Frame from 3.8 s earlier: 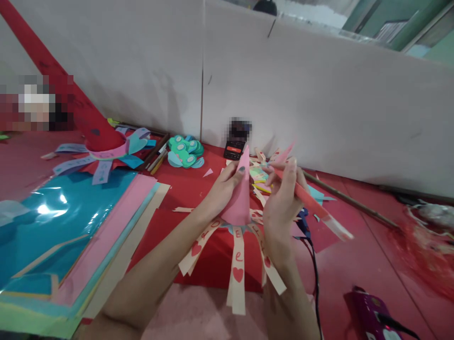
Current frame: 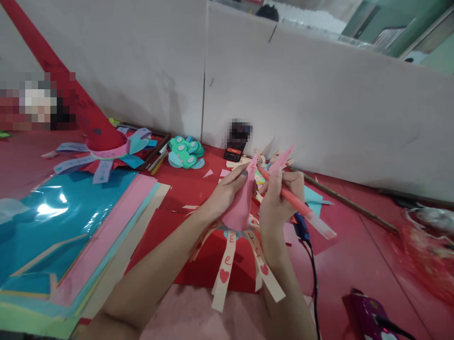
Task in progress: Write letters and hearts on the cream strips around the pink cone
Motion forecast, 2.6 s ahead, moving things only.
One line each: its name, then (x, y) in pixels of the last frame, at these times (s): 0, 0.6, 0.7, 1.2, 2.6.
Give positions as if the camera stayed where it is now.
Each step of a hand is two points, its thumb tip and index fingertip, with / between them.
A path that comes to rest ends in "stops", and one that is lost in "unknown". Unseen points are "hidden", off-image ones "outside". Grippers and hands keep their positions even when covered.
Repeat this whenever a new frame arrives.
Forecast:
right hand: (278, 167)/(271, 188) (273, 169)/(273, 190) (273, 170)/(274, 192) (274, 168)/(273, 189) (269, 171)/(271, 194)

